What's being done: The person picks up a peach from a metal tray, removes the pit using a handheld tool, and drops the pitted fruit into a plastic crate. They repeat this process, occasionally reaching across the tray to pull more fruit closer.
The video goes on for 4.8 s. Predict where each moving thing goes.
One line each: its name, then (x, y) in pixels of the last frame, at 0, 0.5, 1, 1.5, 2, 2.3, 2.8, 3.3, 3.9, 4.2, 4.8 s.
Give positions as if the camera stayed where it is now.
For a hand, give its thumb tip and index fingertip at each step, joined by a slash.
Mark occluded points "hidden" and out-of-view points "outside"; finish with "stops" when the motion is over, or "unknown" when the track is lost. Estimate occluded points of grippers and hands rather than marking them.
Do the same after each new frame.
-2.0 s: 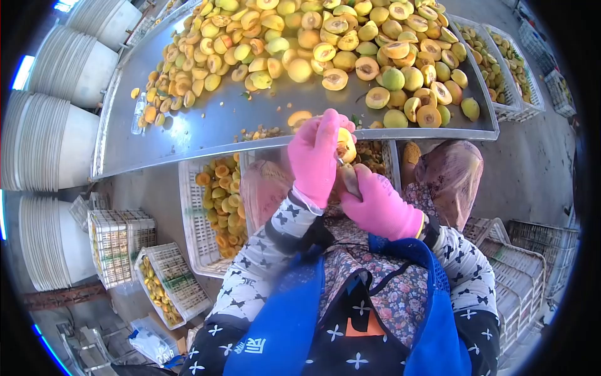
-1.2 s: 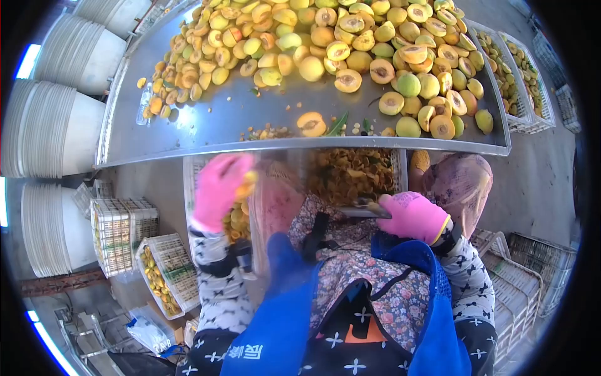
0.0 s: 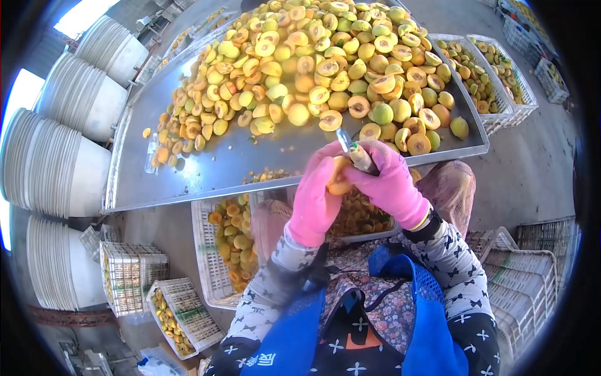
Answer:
metal pitting tool: (356, 153) (375, 165) (350, 193) (349, 197) (347, 185) (345, 198) (344, 219) (369, 198) (379, 192) (363, 186) (359, 187)
yellow peach half: (339, 175) (339, 175) (337, 170) (334, 176) (324, 182) (326, 187) (334, 196) hidden hidden hidden hidden
yellow peach half: (331, 120) (331, 120) (331, 120) (331, 120) (331, 120) (331, 120) (331, 120) (331, 120) (315, 138) (307, 157) (312, 173)
left hand: (329, 163)/(343, 149) (336, 163)/(340, 147) (340, 171)/(341, 154) (328, 169)/(330, 154) (321, 169)/(321, 155) (322, 166)/(330, 160) (322, 162)/(348, 187) (294, 145)/(288, 143) (315, 135)/(315, 124) (295, 152)/(301, 142) (305, 174)/(312, 154)
right hand: (349, 169)/(353, 151) (359, 182)/(365, 162) (351, 191)/(350, 173) (344, 205)/(350, 189) (351, 197)/(355, 182) (347, 214)/(349, 204) (340, 242)/(342, 245) (372, 211)/(381, 201) (381, 201)/(387, 191) (368, 202)/(372, 194) (354, 200)/(353, 194)

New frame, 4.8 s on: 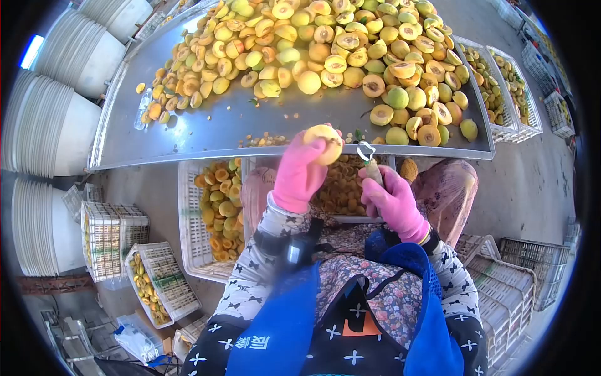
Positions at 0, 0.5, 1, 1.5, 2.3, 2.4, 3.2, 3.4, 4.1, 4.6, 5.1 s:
metal pitting tool: (371, 166) (375, 156) (358, 167) (348, 176) (367, 199) (370, 178) (378, 162) (360, 153) (355, 181) (351, 189) (345, 194)
yellow peach half: (324, 144) (343, 148) (338, 154) (341, 154) (246, 185) (227, 190) hidden hidden hidden hidden hidden
yellow peach half: (309, 82) (309, 82) (309, 82) (309, 82) (309, 82) (309, 82) (314, 103) (336, 138) (339, 171) (341, 173) (341, 179)
left hand: (317, 144)/(326, 124) (342, 141)/(348, 122) (343, 148)/(343, 135) (324, 127)/(343, 129) (255, 176)/(258, 165) (237, 152)/(237, 144) (300, 96)/(316, 86) (313, 119)/(336, 111) (328, 145)/(340, 146) (326, 145)/(345, 147) (338, 159)/(349, 155)
right hand: (365, 179)/(362, 174) (369, 164)/(378, 148) (360, 184)/(367, 171) (343, 192)/(353, 181) (372, 214)/(379, 207) (374, 192)/(384, 187) (380, 178)/(385, 161) (360, 165)/(367, 146) (357, 204)/(361, 186) (349, 210)/(355, 196) (344, 213)/(352, 197)

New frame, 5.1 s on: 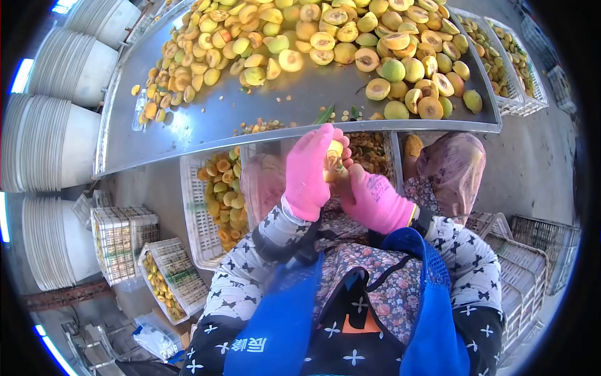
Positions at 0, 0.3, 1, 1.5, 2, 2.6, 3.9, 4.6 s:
metal pitting tool: (343, 176) (345, 186) (350, 172) (342, 181) (355, 182) (348, 181) (366, 173) (342, 179)
yellow peach half: (333, 160) (335, 175) (338, 155) (337, 155) (342, 155) (328, 164) (206, 185) hidden
left hand: (328, 139)/(341, 134) (348, 170)/(350, 159) (324, 123)/(346, 133) (324, 125)/(344, 140) (322, 123)/(346, 133) (311, 126)/(338, 134) (209, 172)/(204, 164) (215, 106)/(207, 101)
right hand: (343, 195)/(350, 178) (349, 206)/(351, 187) (347, 198)/(353, 182) (336, 201)/(339, 187) (354, 203)/(347, 205) (344, 207)/(345, 200) (364, 180)/(365, 164) (347, 193)/(342, 170)

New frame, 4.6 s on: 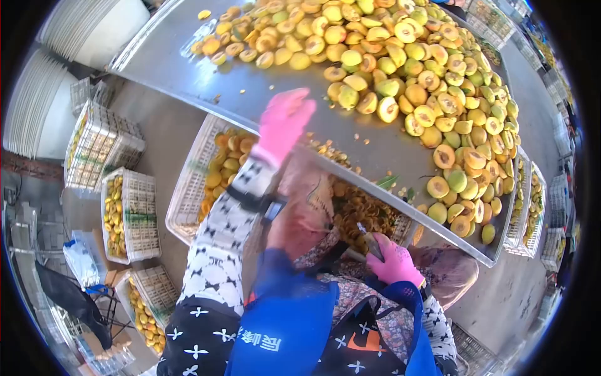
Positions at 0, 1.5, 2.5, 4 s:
metal pitting tool: (372, 243) (441, 206) (420, 224) (406, 248)
yellow peach half: hidden (425, 213) (417, 220) (391, 215)
left hand: (311, 108)/(303, 94) (431, 213)/(440, 191) (417, 231)/(438, 201) (410, 198)/(402, 212)
right hand: (370, 258)/(376, 236) (431, 218)/(445, 198) (419, 241)/(433, 226) (396, 269)/(393, 263)

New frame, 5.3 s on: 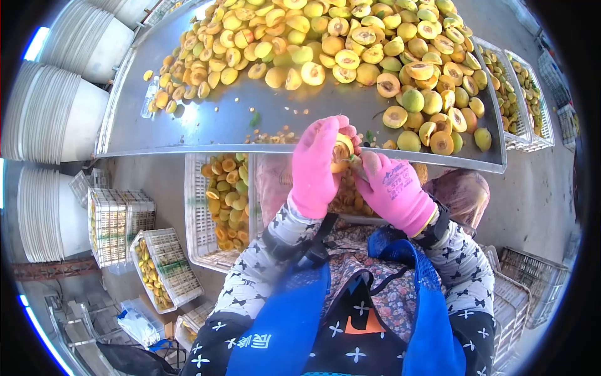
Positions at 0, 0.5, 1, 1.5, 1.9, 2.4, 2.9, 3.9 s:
metal pitting tool: (356, 164) (343, 183) (367, 197) (384, 179) (373, 152) (358, 178) (357, 198) (372, 138)
orange-yellow peach half: (341, 152) (338, 152) (231, 189) hidden hidden hidden hidden hidden
yellow peach half: (313, 73) (313, 73) (313, 73) (331, 98) (356, 133) (351, 153) (348, 165) hidden
yellow peach half: (293, 80) (293, 80) (293, 80) (293, 80) (293, 80) (293, 80) (293, 80) (336, 108)
left hand: (325, 122)/(342, 121) (313, 119)/(343, 121) (241, 149)/(244, 140) (327, 81)/(313, 66) (351, 125)/(360, 108) (344, 134)/(348, 125) (354, 130)/(368, 154) (332, 95)/(340, 91)
right hand: (360, 179)/(364, 161) (338, 202)/(341, 187) (370, 213)/(375, 206) (380, 192)/(387, 186) (372, 164)/(379, 145) (354, 198)/(363, 183) (356, 227)/(354, 224) (367, 154)/(378, 128)

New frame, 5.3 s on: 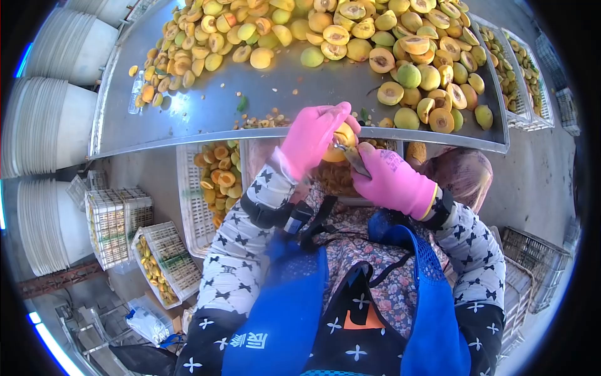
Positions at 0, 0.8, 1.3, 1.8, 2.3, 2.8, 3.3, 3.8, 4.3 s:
metal pitting tool: (354, 159) (340, 176) (342, 193) (400, 177) hidden hidden hidden (369, 164) (352, 170)
yellow peach half: (340, 142) (319, 149) (241, 160) hidden hidden hidden hidden hidden hidden
yellow peach half: (391, 93) (391, 93) (391, 93) (392, 91) (320, 108) (289, 152) (261, 142) (295, 145) (328, 153)
left hand: (345, 105)/(355, 126) (317, 120)/(337, 128) (261, 148)/(262, 146) (393, 92)/(381, 76) (312, 91)/(322, 78) (277, 138)/(293, 121) (247, 135)/(263, 120) (277, 134)/(295, 113) (332, 142)/(337, 115)
right hand: (353, 175)/(359, 161) (342, 195)/(342, 203) (343, 216)/(344, 209) (400, 189)/(409, 178) (381, 197)/(379, 188) (358, 191)/(357, 184) (355, 158)/(356, 153) (357, 183)/(361, 159) (356, 186)/(362, 171)

